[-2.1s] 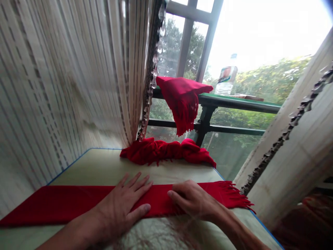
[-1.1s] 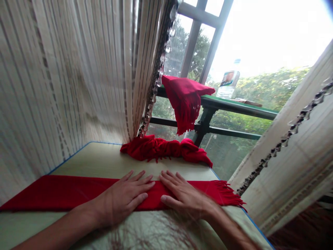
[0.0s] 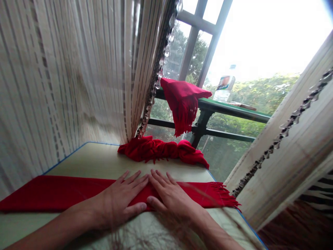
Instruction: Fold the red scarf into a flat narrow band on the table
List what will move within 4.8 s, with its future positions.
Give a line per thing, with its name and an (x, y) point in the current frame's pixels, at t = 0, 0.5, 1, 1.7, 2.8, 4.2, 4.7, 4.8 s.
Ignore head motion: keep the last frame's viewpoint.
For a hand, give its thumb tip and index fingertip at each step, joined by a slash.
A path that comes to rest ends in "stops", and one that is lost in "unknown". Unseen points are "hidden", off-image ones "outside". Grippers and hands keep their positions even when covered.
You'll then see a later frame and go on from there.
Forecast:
right hand: (147, 201)/(149, 175) (150, 204)/(149, 178) (150, 200)/(152, 177) (147, 208)/(149, 178) (150, 202)/(151, 177) (147, 205)/(147, 180) (153, 200)/(153, 177) (152, 198)/(153, 175)

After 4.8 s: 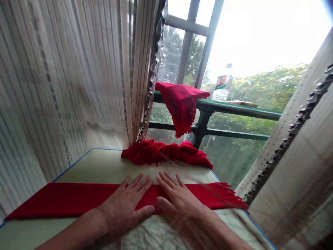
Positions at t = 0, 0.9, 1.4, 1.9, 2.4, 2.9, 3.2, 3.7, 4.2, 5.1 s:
red fringed scarf folded into a band: (152, 197) (150, 199) (148, 200) (143, 200) (139, 199) (138, 199) (139, 199) (136, 201) (137, 200) (146, 196)
left hand: (155, 209)/(154, 183) (156, 212)/(154, 182) (141, 185)/(141, 173) (134, 181)/(133, 169) (117, 182)/(118, 170) (104, 171)/(110, 164) (137, 182)/(140, 174) (126, 193)/(131, 178) (136, 185)/(139, 171) (146, 198)/(150, 182)
right hand: (156, 201)/(155, 178) (155, 205)/(154, 183) (154, 206)/(155, 184) (154, 206)/(154, 183) (154, 205)/(154, 183) (154, 204)/(154, 182) (154, 206)/(154, 183) (148, 211)/(148, 186) (148, 210)/(148, 186) (151, 208)/(150, 184)

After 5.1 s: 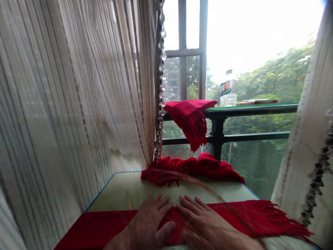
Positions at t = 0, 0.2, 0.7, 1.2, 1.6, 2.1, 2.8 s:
left hand: (174, 225)/(176, 204) (175, 234)/(175, 205) (180, 241)/(178, 205) (185, 237)/(180, 202) (186, 241)/(178, 202) (186, 243)/(178, 202) (186, 247)/(177, 203)
right hand: (183, 238)/(176, 207) (183, 239)/(177, 207) (185, 240)/(178, 208) (182, 234)/(177, 205) (184, 229)/(179, 201) (183, 228)/(178, 201) (187, 227)/(182, 202)

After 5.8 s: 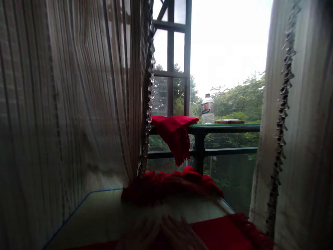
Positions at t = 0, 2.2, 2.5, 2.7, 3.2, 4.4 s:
red fringed scarf folded into a band: (160, 242) (156, 249) (160, 246) (163, 243) outside outside
right hand: outside/(154, 230) (160, 246)/(156, 215) (222, 217)/(212, 203) (220, 208)/(210, 196) (176, 246)/(167, 222) outside/(168, 218)

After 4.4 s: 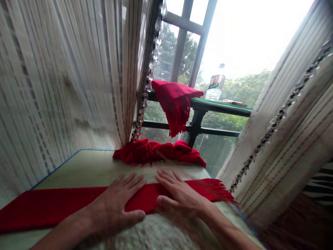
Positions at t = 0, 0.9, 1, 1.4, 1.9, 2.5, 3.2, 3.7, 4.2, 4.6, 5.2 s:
right hand: (157, 202)/(154, 176) (153, 203)/(153, 177) (154, 201)/(153, 175) (153, 204)/(152, 178) (155, 199)/(154, 175) (156, 201)/(153, 180) (155, 199)/(153, 178) (156, 193)/(156, 174) (154, 198)/(154, 175) (152, 203)/(151, 177) (151, 207)/(148, 181)

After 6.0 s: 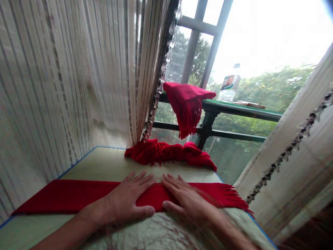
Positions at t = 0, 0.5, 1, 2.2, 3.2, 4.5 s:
right hand: (161, 206)/(161, 180) (166, 200)/(165, 179) (163, 202)/(162, 177) (163, 205)/(161, 178) (162, 207)/(160, 180) (165, 205)/(161, 180)

